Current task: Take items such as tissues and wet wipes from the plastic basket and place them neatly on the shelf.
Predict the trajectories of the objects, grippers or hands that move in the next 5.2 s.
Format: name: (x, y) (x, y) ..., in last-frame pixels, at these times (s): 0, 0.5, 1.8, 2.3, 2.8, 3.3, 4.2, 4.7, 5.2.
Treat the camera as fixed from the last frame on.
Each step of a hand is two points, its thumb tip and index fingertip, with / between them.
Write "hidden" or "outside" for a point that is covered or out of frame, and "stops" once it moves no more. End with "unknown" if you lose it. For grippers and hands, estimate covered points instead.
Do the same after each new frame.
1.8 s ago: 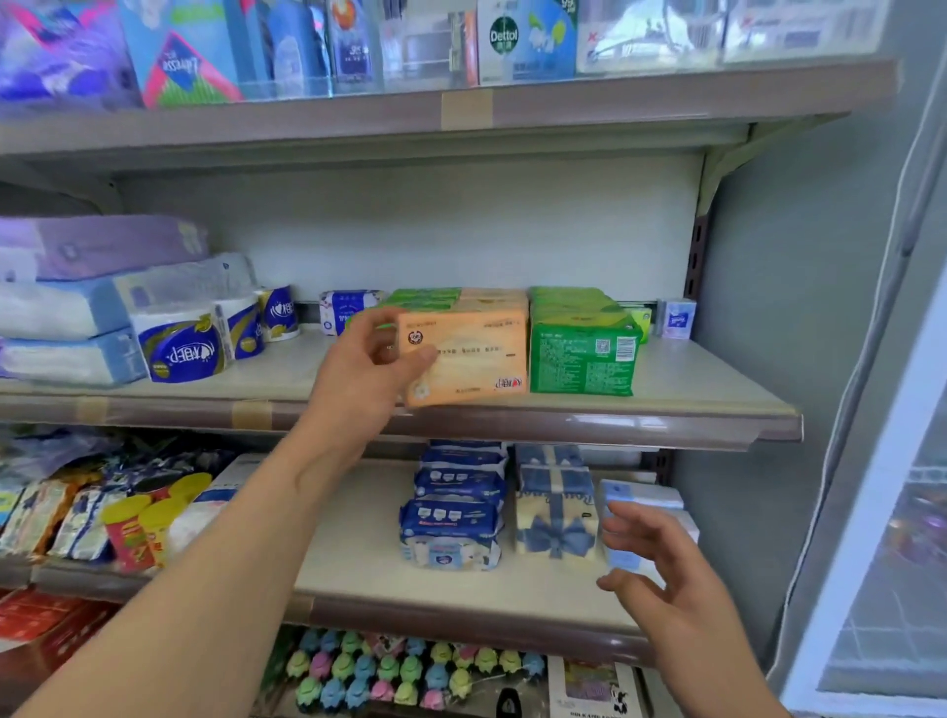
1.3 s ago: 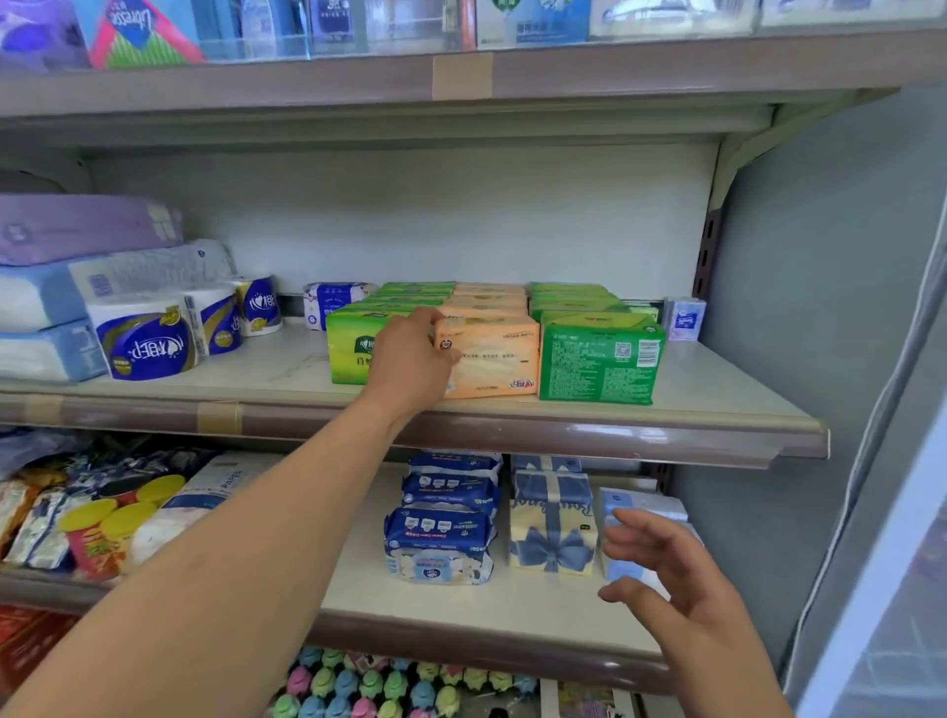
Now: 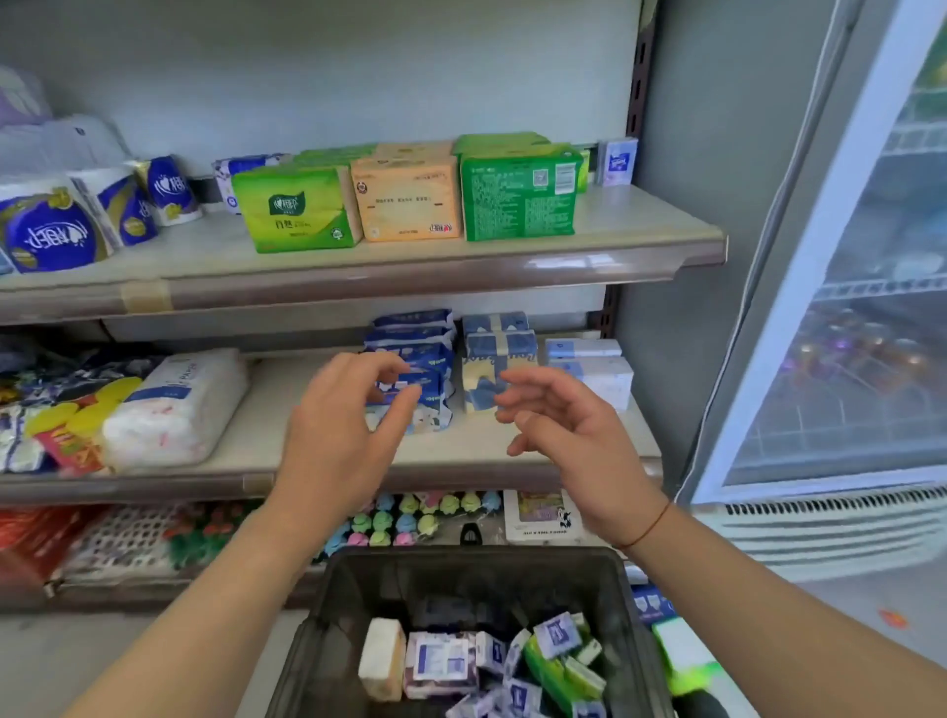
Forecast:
orange tissue pack: (383, 659) (383, 659) (385, 665) (398, 693) (409, 647) (354, 531) (314, 264) (394, 218) (413, 222)
green tissue pack: (550, 674) (550, 674) (550, 674) (535, 703) (501, 645) (509, 511) (489, 365) (482, 317) (485, 324)
left hand: (412, 390)/(405, 370) (435, 587)/(436, 582) (401, 694)/(373, 647) (413, 717)/(390, 681) (389, 646)/(375, 593) (317, 534)/(311, 488) (270, 271)/(255, 231) (357, 220)/(339, 188) (420, 234)/(396, 167)
right hand: (521, 416)/(506, 377) (526, 583)/(506, 558) outside/(545, 681) outside/(526, 658) (515, 663)/(502, 591) (528, 535)/(523, 477) (505, 394)/(504, 361) (513, 346)/(513, 307) (515, 355)/(516, 316)

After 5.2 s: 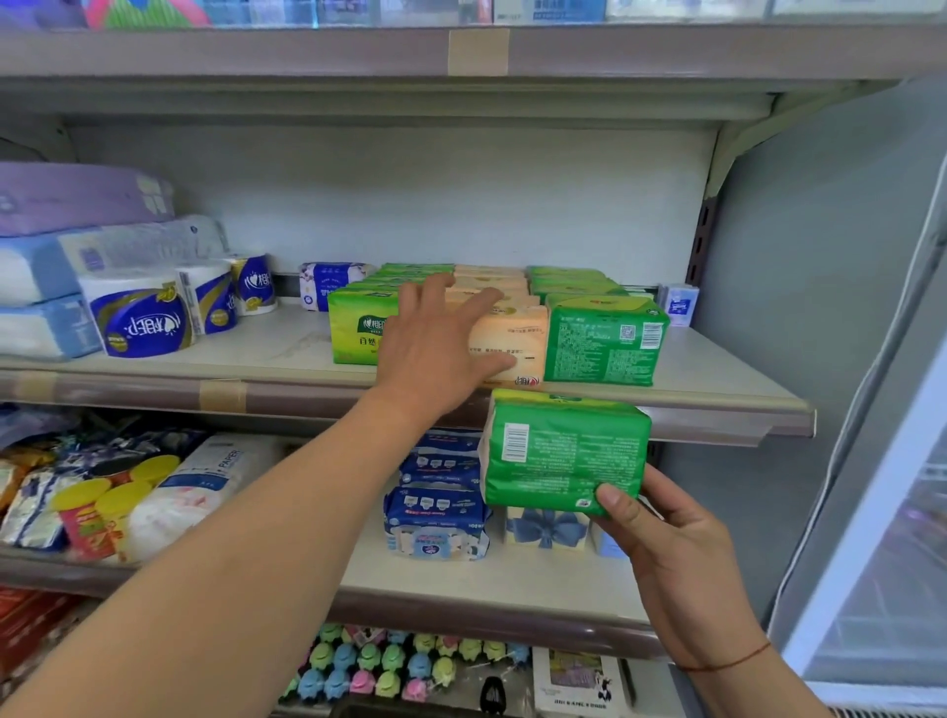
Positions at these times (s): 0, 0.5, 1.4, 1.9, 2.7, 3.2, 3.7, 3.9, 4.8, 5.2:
orange tissue pack: (506, 343) (512, 345) (469, 326) (479, 339) (496, 338) (485, 342) stops
green tissue pack: (565, 452) (576, 456) (581, 458) (572, 449) (572, 446) (543, 463) (527, 526) (504, 578) (345, 320) (374, 337)
left hand: (510, 355)/(493, 290) (513, 344)/(500, 296) (439, 313)/(419, 290) (445, 335)/(417, 336) (490, 331)/(452, 289) (470, 457)/(489, 430) (506, 500)/(482, 391) (540, 589)/(571, 439) (324, 309)/(293, 269) (357, 324)/(339, 291)
right hand: (607, 500)/(604, 453) (618, 498)/(616, 452) (623, 504)/(616, 455) (614, 498)/(615, 449) (619, 493)/(618, 443) (611, 517)/(638, 436) (588, 524)/(586, 463) (532, 542)/(540, 476) (588, 458)/(550, 434) (548, 476)/(531, 458)

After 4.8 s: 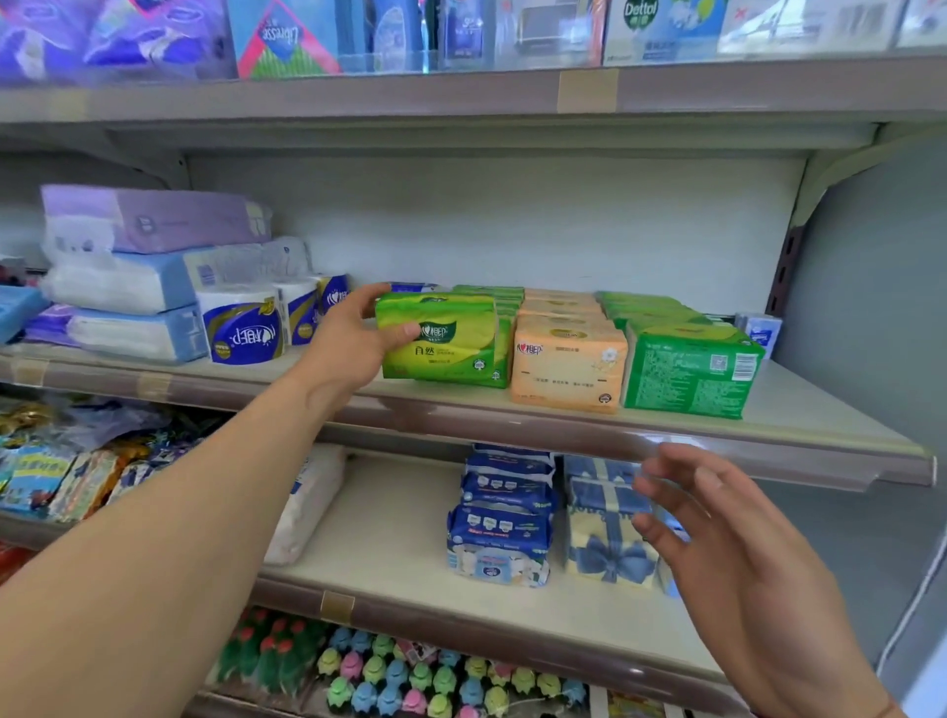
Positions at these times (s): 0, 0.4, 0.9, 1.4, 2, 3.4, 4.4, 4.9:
green tissue pack: (440, 339) (461, 356) (463, 358) (460, 371) stops
left hand: (422, 329)/(393, 291) (447, 343)/(429, 312) (450, 347)/(428, 333) (515, 452)/(509, 465) outside outside outside outside/(435, 698)
right hand: (698, 489)/(652, 461) (660, 503)/(627, 485) (654, 502)/(618, 483) (670, 530)/(634, 504) outside outside outside outside/(643, 697)

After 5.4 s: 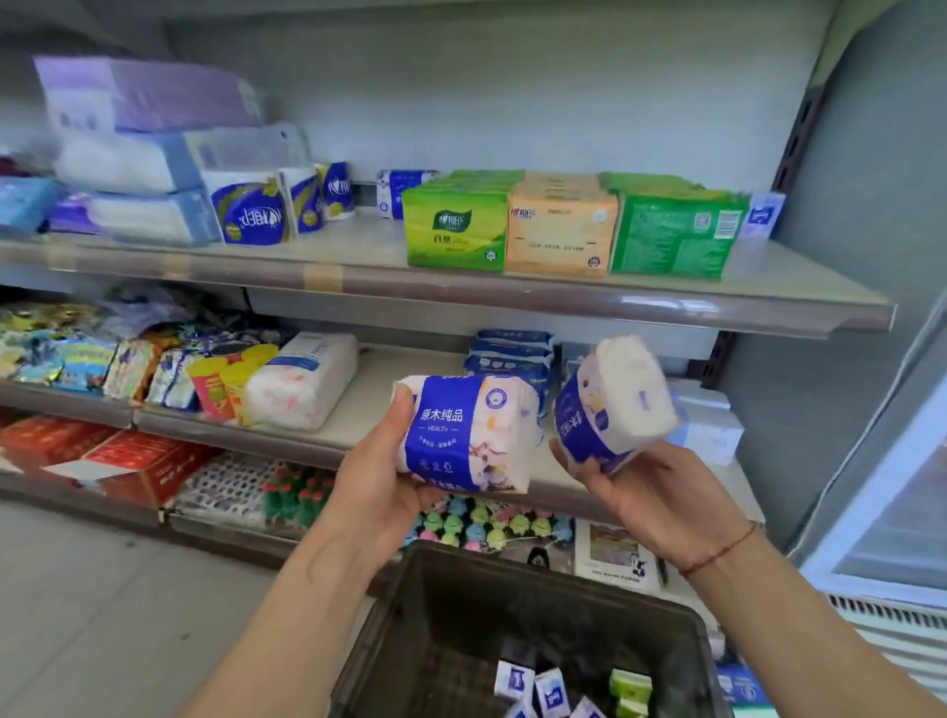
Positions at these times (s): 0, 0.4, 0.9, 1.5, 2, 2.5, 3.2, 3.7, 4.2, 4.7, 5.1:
white tissue pack with blue band: (465, 432) (492, 427) (460, 410) (397, 362) (361, 151) (378, 145) (337, 150) (400, 191) (406, 191) (382, 165) (350, 131)
white tissue pack with blue band: (610, 406) (591, 388) (573, 412) (540, 352) (506, 159) (498, 181) (443, 145) (405, 106) (454, 125) (411, 113) (380, 159)
left hand: (410, 394)/(440, 408) (442, 387)/(464, 407) (427, 389)/(437, 398) (382, 353)/(403, 331) (343, 137)/(334, 124) (349, 182)/(357, 136) (309, 142)/(304, 113) (380, 183)/(375, 165) (376, 188)/(370, 170) (370, 80)/(382, 93) (342, 153)/(341, 126)
right hand: (606, 433)/(579, 394) (666, 370)/(563, 384) (595, 406)/(589, 397) (553, 322)/(529, 317) (521, 188)/(521, 146) (525, 190)/(519, 168) (480, 136)/(486, 117) (443, 94)/(448, 76) (481, 113)/(484, 99) (446, 97)/(461, 86) (421, 144)/(440, 123)

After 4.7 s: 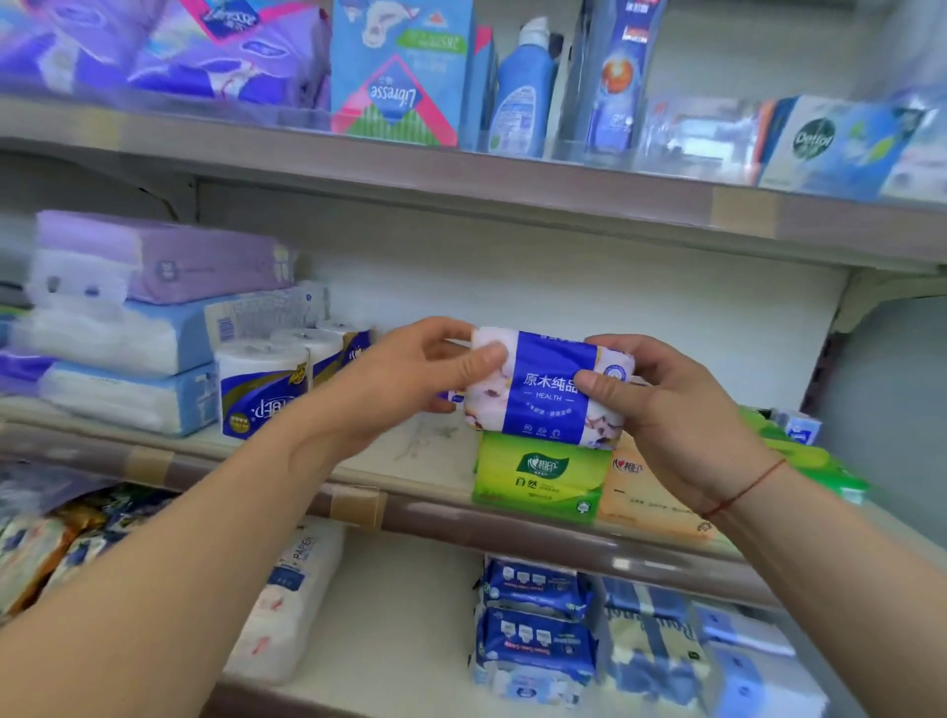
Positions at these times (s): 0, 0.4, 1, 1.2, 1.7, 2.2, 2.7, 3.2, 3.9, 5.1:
white tissue pack with blue band: (547, 388) (518, 456) (426, 400) (425, 391) (429, 386) (425, 402) (417, 420) (415, 400) (422, 397) (474, 405)
left hand: (501, 346)/(488, 337) (463, 439)/(453, 389) (397, 391)/(389, 365) (398, 386)/(392, 360) (404, 384)/(394, 354) (405, 358)/(397, 350) (383, 409)/(391, 377) (461, 453)/(448, 393) (412, 411)/(402, 399) (472, 372)/(468, 384)
right hand: (589, 375)/(587, 348) (586, 455)/(585, 407) (590, 416)/(583, 392) (593, 408)/(582, 390) (585, 401)/(572, 385) (554, 406)/(543, 388) (584, 412)/(569, 397) (536, 393)/(523, 380) (549, 397)/(535, 381) (609, 433)/(598, 414)

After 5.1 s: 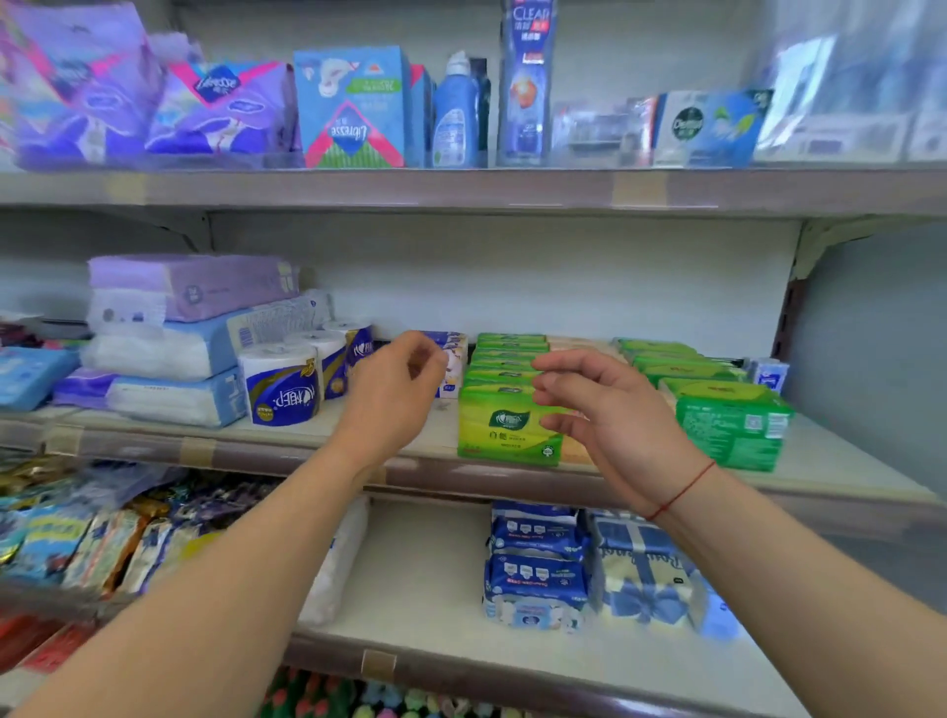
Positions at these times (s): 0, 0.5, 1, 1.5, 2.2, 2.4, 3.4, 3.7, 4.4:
left hand: (440, 348)/(439, 358) (650, 593)/(656, 600) outside outside outside outside outside outside (687, 704)/(659, 679)
right hand: (544, 382)/(534, 368) (768, 612)/(752, 594) outside outside outside outside outside outside outside/(729, 687)

